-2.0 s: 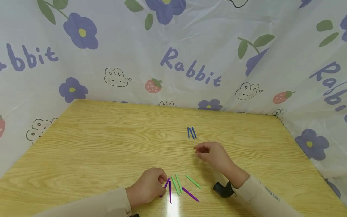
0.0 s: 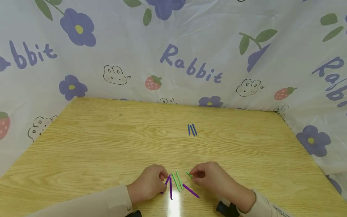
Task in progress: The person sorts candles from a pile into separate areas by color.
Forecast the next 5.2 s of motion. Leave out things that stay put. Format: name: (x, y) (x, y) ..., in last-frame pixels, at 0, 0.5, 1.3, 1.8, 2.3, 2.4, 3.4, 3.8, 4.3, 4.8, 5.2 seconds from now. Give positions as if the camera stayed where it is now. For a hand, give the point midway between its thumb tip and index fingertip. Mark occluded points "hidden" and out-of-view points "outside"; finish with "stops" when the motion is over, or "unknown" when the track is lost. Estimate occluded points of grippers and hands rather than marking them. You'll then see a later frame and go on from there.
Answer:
purple candle: (166, 183) (167, 182) (166, 182) (168, 180) (167, 179) (167, 179) (161, 167) (158, 157) (155, 150) (152, 147) (150, 145)
left hand: (161, 183) (161, 183) (162, 182) (162, 183) (162, 181) (162, 181) (157, 167) (155, 157) (151, 149) (149, 146) (147, 144)
right hand: (186, 178) (185, 184) (185, 191) stops

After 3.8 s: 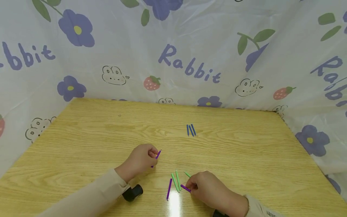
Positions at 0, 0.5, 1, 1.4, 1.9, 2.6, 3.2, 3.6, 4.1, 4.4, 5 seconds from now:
purple candle: (157, 158) (154, 151) (151, 147) (149, 145) (148, 145) (151, 144) (153, 144) stops
left hand: (153, 157) (150, 150) (147, 146) (145, 145) (145, 143) (148, 143) (149, 142) (150, 142) (150, 143) stops

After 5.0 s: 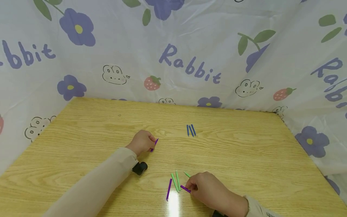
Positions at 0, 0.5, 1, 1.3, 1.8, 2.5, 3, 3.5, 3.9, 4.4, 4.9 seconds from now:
left hand: (151, 145) (151, 144) (151, 143) (150, 144) (149, 144) (153, 146) (156, 153) (160, 162) (162, 170) (163, 176) (163, 179)

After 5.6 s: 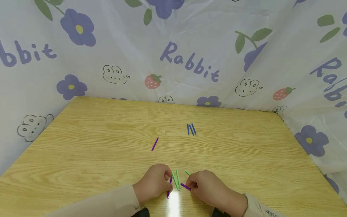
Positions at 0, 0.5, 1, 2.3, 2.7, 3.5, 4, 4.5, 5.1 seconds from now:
purple candle: (189, 189) (189, 189) (189, 190) (187, 165) (183, 159) (175, 149) (170, 145) (167, 143) (166, 142)
right hand: (186, 189) (186, 189) (185, 190) (183, 164) (179, 157) (170, 148) (165, 144) (162, 142) (161, 142)

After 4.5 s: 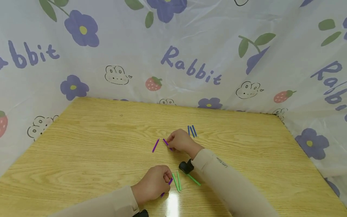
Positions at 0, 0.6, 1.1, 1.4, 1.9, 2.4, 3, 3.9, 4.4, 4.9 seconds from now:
purple candle: (168, 186) (167, 186) (167, 187) (168, 187) (167, 187) (168, 186) (167, 186) (163, 174) (161, 170) (161, 169)
left hand: (165, 184) (165, 184) (164, 184) (164, 184) (165, 184) (165, 184) (164, 184) (161, 169) (158, 165) (157, 164)
right hand: (163, 144) (162, 143) (162, 144) (162, 144) (162, 144) (163, 143) (168, 141) (179, 150) (183, 157) (186, 166)

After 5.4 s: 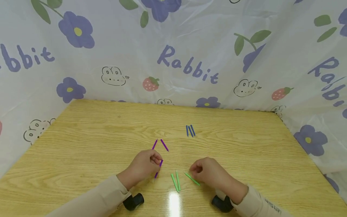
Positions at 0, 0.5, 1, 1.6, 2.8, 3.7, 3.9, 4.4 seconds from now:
purple candle: (159, 168) (157, 163) (156, 154) (156, 147) (159, 144) stops
left hand: (155, 164) (155, 158) (153, 150) (153, 143) (156, 140) stops

